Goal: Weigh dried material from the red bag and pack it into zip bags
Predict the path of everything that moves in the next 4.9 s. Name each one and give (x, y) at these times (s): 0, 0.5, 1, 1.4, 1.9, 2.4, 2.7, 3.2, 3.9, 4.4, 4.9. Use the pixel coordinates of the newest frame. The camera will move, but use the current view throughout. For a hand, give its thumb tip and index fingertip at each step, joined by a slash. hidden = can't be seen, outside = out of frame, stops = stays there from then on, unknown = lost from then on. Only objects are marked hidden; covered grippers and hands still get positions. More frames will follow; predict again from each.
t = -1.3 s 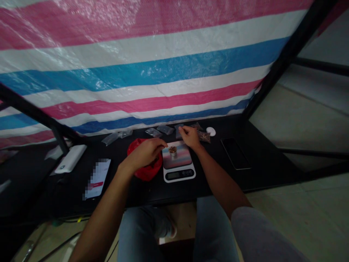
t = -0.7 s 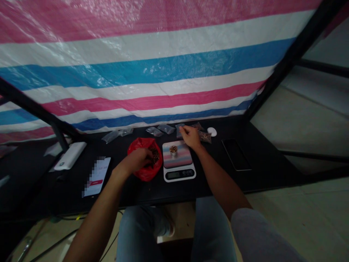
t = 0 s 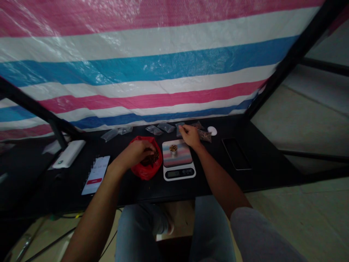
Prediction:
pinch of brown dried material: (154, 154) (173, 147) (174, 147) (173, 146) hidden hidden hidden hidden hidden hidden hidden
left hand: (151, 152)/(156, 154) (175, 146)/(176, 150) (174, 147)/(178, 147) (171, 145)/(177, 143) (170, 144)/(177, 143) (164, 145)/(170, 142) (169, 141)/(174, 137) (165, 154)/(165, 156) (178, 156)/(178, 155) (188, 166)/(188, 162) (187, 169)/(186, 168)

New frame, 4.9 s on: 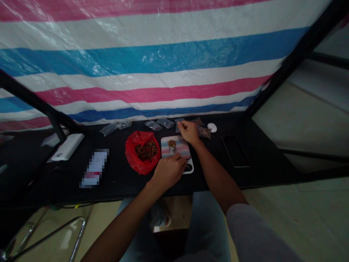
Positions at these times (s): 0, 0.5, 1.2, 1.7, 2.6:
small clear zip bag: (179, 125) (179, 125) (179, 125) (180, 124) (162, 128)
left hand: (185, 164)/(185, 163) (179, 152)/(180, 152) (172, 138)/(172, 140) (163, 128)/(165, 128) (166, 133)/(164, 120)
right hand: (177, 122)/(180, 130) (178, 122)/(180, 131) (179, 121)/(181, 129) (182, 131)/(180, 128) (166, 128)/(164, 130)

